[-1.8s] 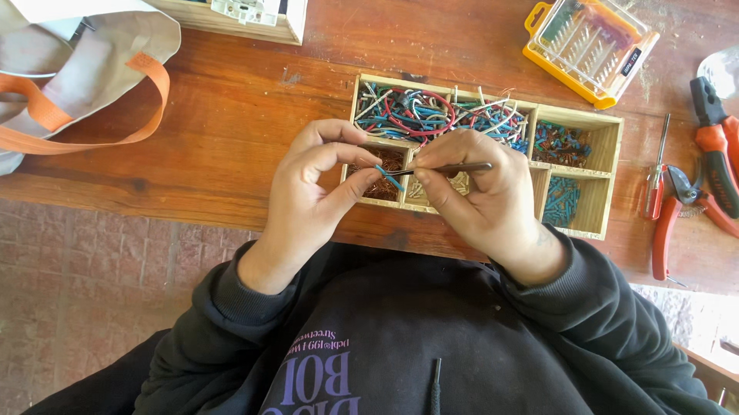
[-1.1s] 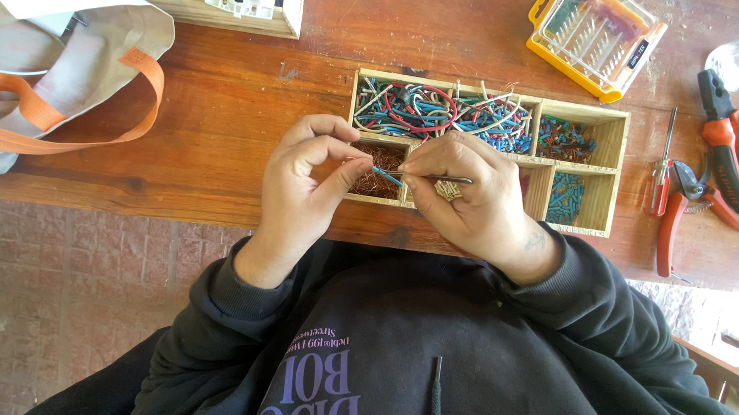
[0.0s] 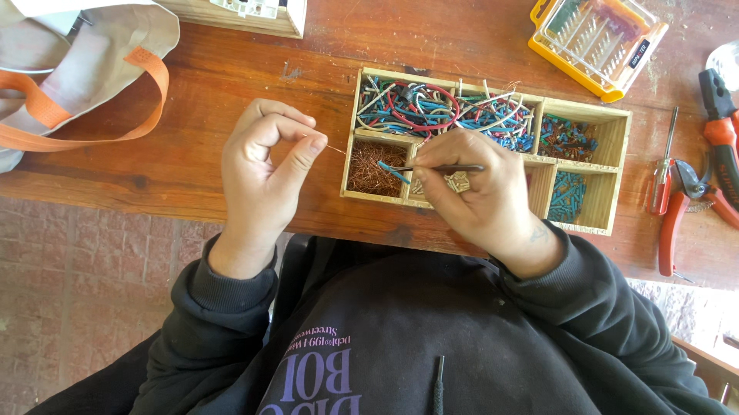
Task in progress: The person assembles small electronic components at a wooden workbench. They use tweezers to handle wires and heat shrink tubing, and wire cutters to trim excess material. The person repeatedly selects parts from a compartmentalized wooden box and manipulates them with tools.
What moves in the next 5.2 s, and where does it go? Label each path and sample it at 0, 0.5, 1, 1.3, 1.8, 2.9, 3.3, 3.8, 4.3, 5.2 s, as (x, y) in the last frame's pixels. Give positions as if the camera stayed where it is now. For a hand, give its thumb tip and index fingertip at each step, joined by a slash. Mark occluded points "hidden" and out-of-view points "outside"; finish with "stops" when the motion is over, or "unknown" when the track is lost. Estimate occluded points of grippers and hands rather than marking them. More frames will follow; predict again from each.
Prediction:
metal tweezers: (443, 168) (448, 156) (445, 154) (445, 153) (444, 155) (460, 161) (452, 174) (508, 178) (543, 184) (610, 186)
blue insulated wire piece: (393, 172) (388, 171) (388, 172) (388, 172) (382, 171) (359, 158) (353, 162) (397, 184) (416, 184) (542, 195)
left hand: (325, 132)/(318, 140) (380, 166)/(372, 166) (384, 171)/(375, 172) (386, 171)/(378, 164) (376, 174)/(389, 162) (354, 152)/(351, 148) (343, 147)/(350, 142) (386, 182)/(387, 179) (401, 188)/(392, 184) (525, 204)/(516, 197)
right hand: (420, 164)/(419, 163) (429, 157)/(433, 155) (425, 157)/(428, 153) (427, 157)/(430, 150) (425, 162)/(429, 155) (448, 157)/(448, 157) (442, 176)/(429, 172) (494, 178)/(485, 169) (507, 178)/(501, 174) (621, 201)/(615, 197)

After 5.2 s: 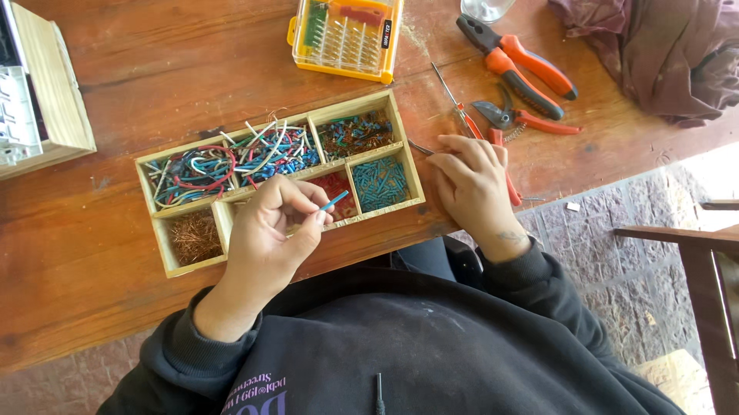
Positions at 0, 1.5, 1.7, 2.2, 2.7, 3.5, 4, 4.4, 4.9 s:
red-handled cutting shears: (510, 124) (422, 243) (409, 240) (402, 236) (400, 234) (398, 237) (402, 236) (455, 212) (487, 127)
blue insulated wire piece: (334, 202) (351, 185) (354, 187) (358, 190) (360, 193) (361, 193) (361, 191) hidden hidden
left hand: (322, 216)/(311, 214) (342, 187)/(340, 188) (346, 187)/(344, 191) (351, 193)/(351, 195) (357, 195)/(354, 197) (361, 195)/(356, 195) (357, 191)/(357, 189) (364, 189)/(364, 176) (356, 191)/(357, 185)
right hand: (440, 163)/(433, 163) (470, 259)/(408, 248) (448, 260)/(396, 250) (431, 263)/(385, 236) (425, 261)/(385, 233) (412, 268)/(381, 241) (423, 269)/(389, 236) (479, 259)/(442, 206) (473, 169)/(507, 106)

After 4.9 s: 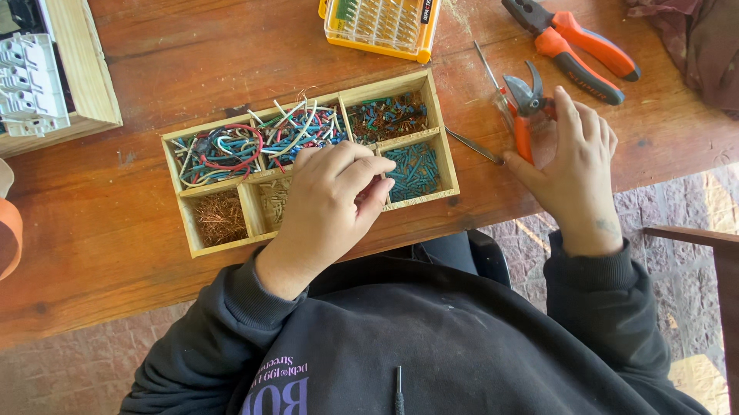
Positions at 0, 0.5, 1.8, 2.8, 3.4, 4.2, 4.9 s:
metal tweezers: (475, 148) (469, 141) (426, 156) (426, 160) (425, 162) (433, 162) (402, 177)
left hand: (388, 177)/(390, 171) (359, 186)/(367, 180) (339, 199)/(344, 189) (339, 198)/(344, 188) (340, 198)/(343, 188) (334, 200)/(339, 195) (333, 201)/(341, 197)
right hand: (510, 159)/(556, 90) (472, 162)/(486, 150) (456, 163)/(450, 170) (455, 164)/(449, 172) (449, 160)/(443, 169) (462, 162)/(464, 165) (438, 170)/(433, 177)

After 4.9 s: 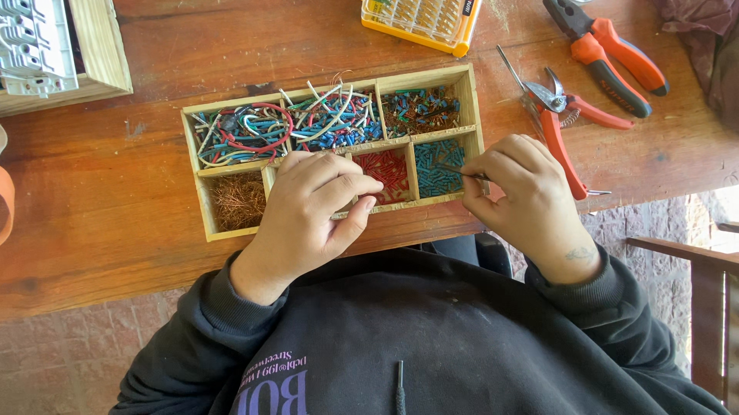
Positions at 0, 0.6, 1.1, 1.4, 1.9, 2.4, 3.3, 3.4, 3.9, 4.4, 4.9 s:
metal tweezers: (471, 174) (472, 174) (471, 166) (474, 169) (479, 174) (497, 177) (520, 151) (523, 153) (521, 170) (470, 169) (468, 168)
left hand: (369, 193)/(377, 188) (369, 193)/(377, 187) (370, 194)/(378, 189) (369, 192)/(377, 188) (362, 193)/(375, 193) (429, 176)/(433, 158) (429, 167)/(424, 171) (434, 162)/(423, 174) (425, 148)/(417, 155) (385, 131)/(380, 140) (379, 129)/(374, 136)
right hand: (472, 168)/(468, 175) (466, 167)/(463, 174) (467, 157)/(469, 161) (475, 162)/(474, 160) (487, 178)/(487, 175) (513, 173)/(513, 174) (530, 151)/(533, 149) (535, 154)/(538, 152) (502, 166)/(509, 166) (457, 158)/(466, 161) (456, 160)/(466, 165)

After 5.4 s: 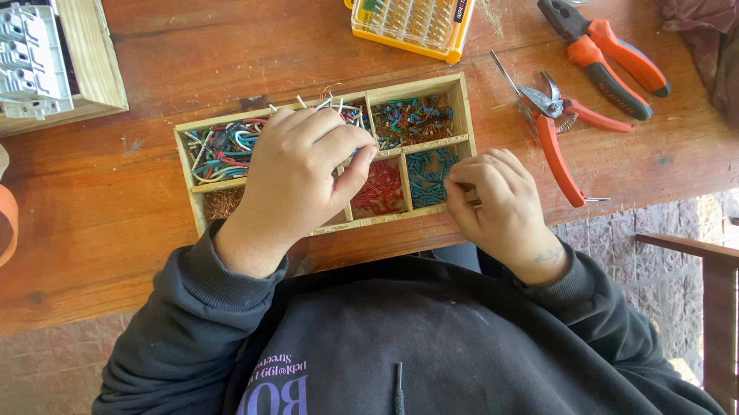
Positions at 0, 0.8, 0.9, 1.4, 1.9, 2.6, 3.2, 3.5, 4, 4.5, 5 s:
metal tweezers: (462, 186) (486, 181) (477, 179) (465, 181) (500, 165) (461, 170) (512, 143) (499, 162) (509, 137) (274, 244) (231, 247)
short blue wire snippet: hidden hidden hidden hidden (442, 169) (383, 182) (274, 217) (276, 206) (243, 227) (198, 267) (195, 258)
left hand: (368, 142)/(364, 149) (382, 153)/(376, 153) (381, 152)/(375, 152) (378, 152)/(372, 152) (385, 157)/(385, 144) (378, 179)/(371, 182) (278, 215)/(268, 220) (284, 212)/(268, 209) (242, 230)/(237, 224) (196, 269)/(190, 265) (191, 261)/(185, 256)
right hand: (450, 177)/(457, 180) (475, 183)/(486, 174) (471, 182)/(478, 179) (462, 182)/(472, 180) (498, 164)/(509, 164) (477, 173)/(487, 165) (519, 158)/(535, 164) (488, 148)/(493, 149) (511, 150)/(500, 121) (289, 245)/(270, 236) (222, 249)/(225, 254)

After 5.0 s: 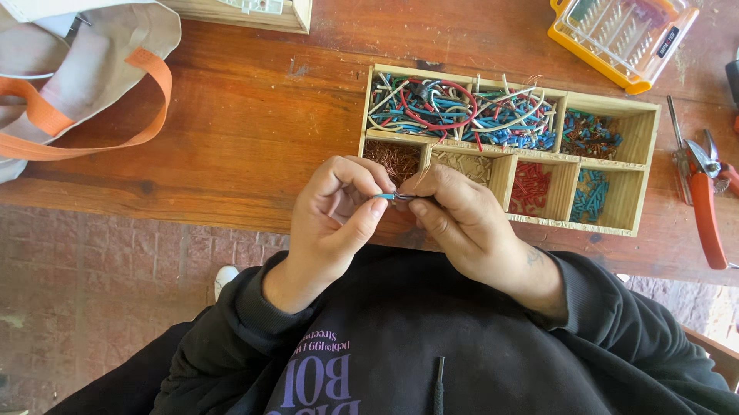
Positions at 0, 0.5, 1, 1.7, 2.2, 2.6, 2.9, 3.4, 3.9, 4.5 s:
metal tweezers: (418, 198) (416, 195) (414, 184) (414, 178) (411, 177) (419, 172) (422, 165) (410, 179) (445, 173) (408, 184)
short blue wire snippet: (385, 197) (384, 195) (385, 186) (377, 184) (370, 186) (360, 183) (345, 185) (338, 186) (361, 183) (373, 191)
left hand: (382, 198)/(372, 192) (392, 197)/(384, 192) (385, 191)/(378, 191) (380, 189)/(371, 190) (373, 190)/(362, 191) (361, 187)/(350, 188) (346, 186)/(337, 188) (340, 187)/(333, 189) (362, 186)/(355, 184) (372, 193)/(367, 192)
right hand: (412, 197)/(405, 203) (416, 187)/(401, 190) (419, 178)/(404, 177) (422, 173)/(405, 172) (418, 172)/(402, 173) (423, 166)/(410, 169) (430, 161)/(415, 164) (415, 179)/(413, 177) (425, 176)/(418, 155) (392, 183)/(393, 179)

